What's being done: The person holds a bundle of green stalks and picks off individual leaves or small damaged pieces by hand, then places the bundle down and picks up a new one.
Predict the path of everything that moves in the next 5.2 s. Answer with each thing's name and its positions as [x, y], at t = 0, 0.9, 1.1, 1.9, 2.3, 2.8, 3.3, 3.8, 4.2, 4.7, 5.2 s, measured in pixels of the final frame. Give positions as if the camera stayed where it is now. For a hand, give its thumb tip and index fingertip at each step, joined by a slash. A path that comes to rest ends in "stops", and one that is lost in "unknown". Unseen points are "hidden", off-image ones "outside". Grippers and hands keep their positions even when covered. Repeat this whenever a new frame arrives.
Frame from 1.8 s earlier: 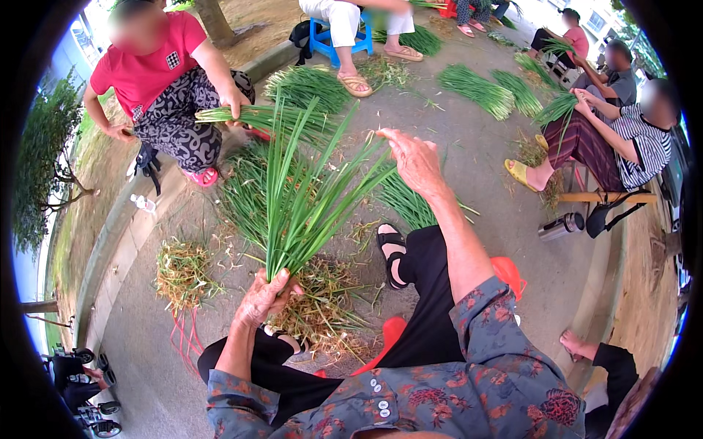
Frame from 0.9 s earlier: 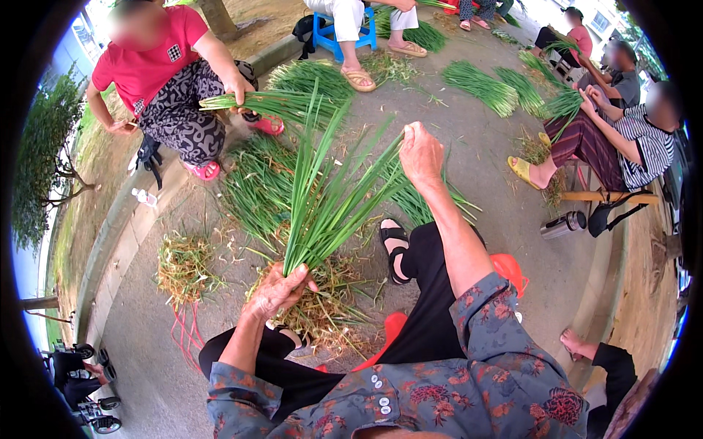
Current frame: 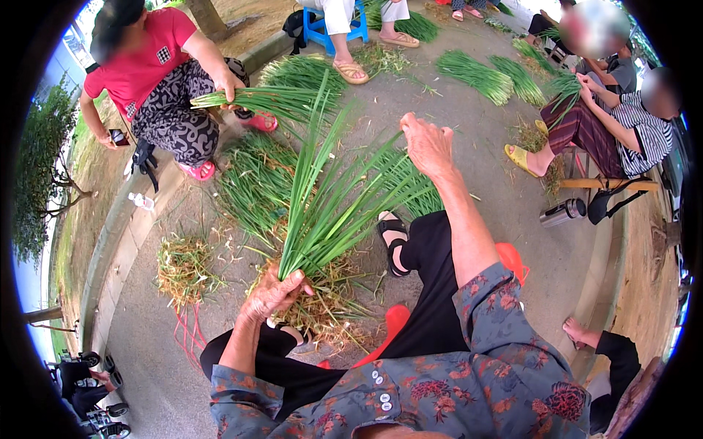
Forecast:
bundle of long green chive stalks: [320, 216] [329, 225] [330, 226] [326, 224] [334, 224] [357, 235] [357, 235] [340, 226] [279, 203] [274, 204] [285, 208]
left hand: [300, 271]/[306, 291] [311, 277]/[309, 296] [311, 280]/[309, 291] [309, 274]/[305, 291] [312, 276]/[304, 290] [323, 290]/[304, 299] [319, 289]/[308, 300] [310, 275]/[306, 291] [284, 252]/[294, 273] [273, 250]/[289, 268] [279, 257]/[293, 275]
right hand: [408, 128]/[407, 126] [394, 129]/[394, 131] [396, 133]/[394, 143] [390, 148]/[390, 146] [408, 125]/[411, 128] [394, 120]/[382, 127] [398, 117]/[389, 118] [416, 107]/[406, 107] [391, 125]/[384, 139] [382, 129]/[382, 129] [398, 114]/[397, 114]

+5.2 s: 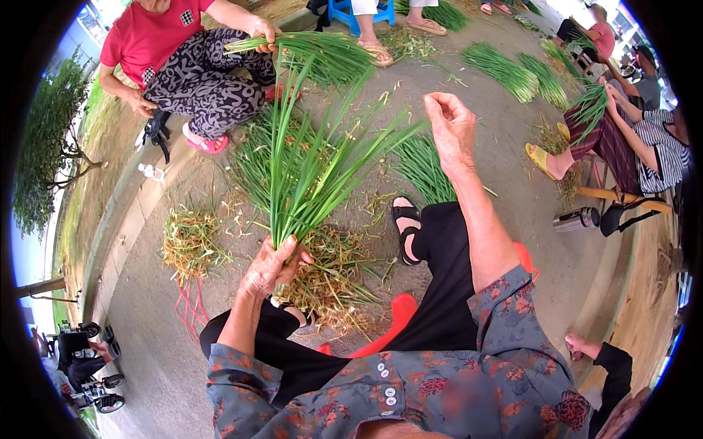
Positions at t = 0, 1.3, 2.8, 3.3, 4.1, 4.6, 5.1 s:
bundle of long green chive stalks: [301, 184] [311, 191] [308, 188] [307, 191] [303, 185] [311, 187] [281, 178]
left hand: [291, 236]/[304, 256] [293, 248]/[306, 265] [294, 245]/[304, 262] [293, 247]/[304, 263] [289, 238]/[302, 260] [294, 239]/[304, 259] [275, 231]/[292, 250]
right hand: [426, 98]/[425, 98] [435, 108]/[429, 105] [417, 108]/[418, 97] [410, 124]/[404, 111] [402, 125]/[400, 125] [427, 108]/[429, 115] [407, 125]/[416, 136]

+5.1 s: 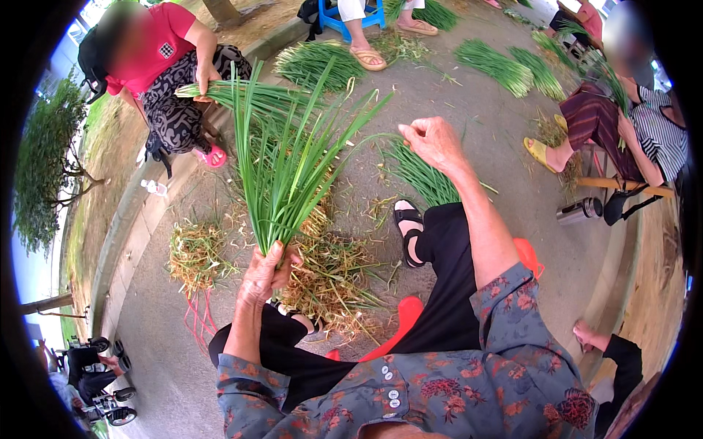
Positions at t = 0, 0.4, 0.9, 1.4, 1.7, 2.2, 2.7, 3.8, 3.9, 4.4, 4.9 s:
bundle of long green chive stalks: [280, 189] [302, 194] [306, 200] [308, 196] [289, 191] [276, 186] [287, 188] [290, 188] [288, 188] [291, 190] [296, 192]
left hand: [277, 241]/[294, 259] [291, 250]/[302, 263] [294, 254]/[305, 258] [298, 248]/[309, 258] [286, 244]/[300, 258] [268, 242]/[291, 260] [273, 246]/[294, 267] [275, 246]/[296, 266] [275, 246]/[295, 265] [276, 247]/[295, 267] [280, 250]/[297, 268]
right hand: [402, 128]/[411, 138] [409, 108]/[413, 102] [397, 132]/[395, 126] [404, 126]/[403, 126] [445, 107]/[443, 106] [404, 136]/[411, 138] [413, 110]/[408, 98] [419, 101]/[418, 100] [417, 102]/[414, 101] [425, 99]/[423, 88] [416, 115]/[408, 101]

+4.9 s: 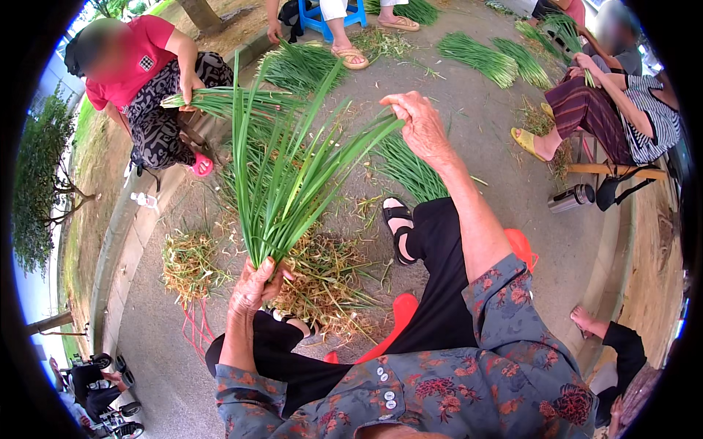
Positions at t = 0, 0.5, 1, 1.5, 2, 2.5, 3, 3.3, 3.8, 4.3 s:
bundle of long green chive stalks: [280, 199] [287, 200] [276, 198] [270, 197] [272, 199] [260, 193] [272, 194] [269, 194] [263, 191] [253, 188]
left hand: [268, 258]/[286, 274] [275, 255]/[291, 268] [267, 255]/[285, 272] [262, 255]/[281, 272] [264, 251]/[283, 268] [260, 245]/[283, 264] [271, 246]/[289, 264] [269, 245]/[288, 263] [265, 239]/[290, 259] [251, 236]/[286, 255]
right hand: [398, 112]/[389, 98] [402, 108]/[407, 104] [412, 96]/[405, 91] [399, 111]/[394, 106] [422, 96]/[420, 98] [403, 101]/[402, 107] [335, 149]/[332, 142] [334, 149]/[334, 146] [382, 103]/[380, 107] [350, 153]/[360, 157]

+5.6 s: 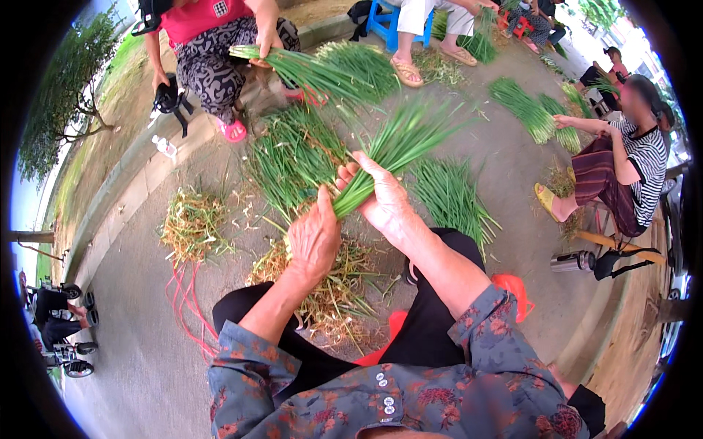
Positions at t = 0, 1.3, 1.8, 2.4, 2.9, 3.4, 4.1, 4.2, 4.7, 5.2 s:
bundle of long green chive stalks: [371, 176] [351, 195] [346, 199] [342, 199] [354, 207] [355, 212] [347, 204] stops
left hand: [338, 222]/[318, 185] [331, 244]/[344, 249] [313, 247]/[315, 258] [312, 250]/[310, 260] [317, 255]/[316, 265] [318, 255]/[315, 267] [313, 252]/[311, 264] stops
right hand: [362, 154]/[354, 157] [329, 204]/[323, 203] [361, 178]/[353, 164] [454, 123]/[461, 106] [447, 132]/[445, 112] [442, 134]/[444, 133] [424, 149]/[424, 144] [416, 156]/[414, 149] [413, 156]/[411, 146] [418, 155]/[418, 156]

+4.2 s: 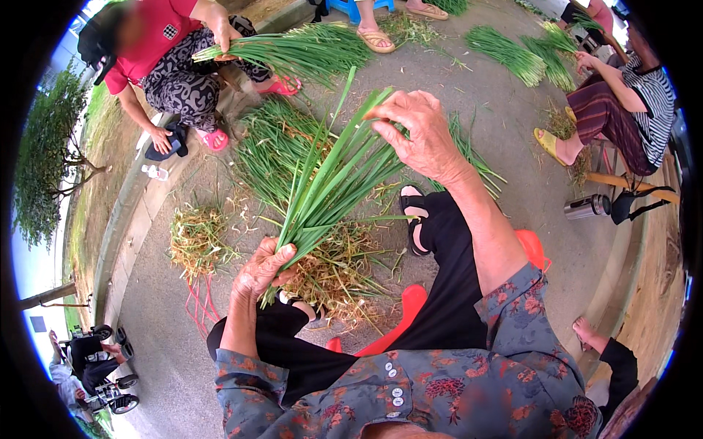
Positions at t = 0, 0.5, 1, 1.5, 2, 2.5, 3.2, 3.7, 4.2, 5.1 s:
right hand: [376, 126]/[373, 119] [373, 127]/[367, 117] [380, 125]/[380, 125] [377, 117]/[376, 113] [370, 129]/[363, 122] [380, 120]/[377, 123] [366, 130]/[358, 122] [376, 118]/[374, 118] [373, 117]/[369, 106] [375, 111]/[379, 109]

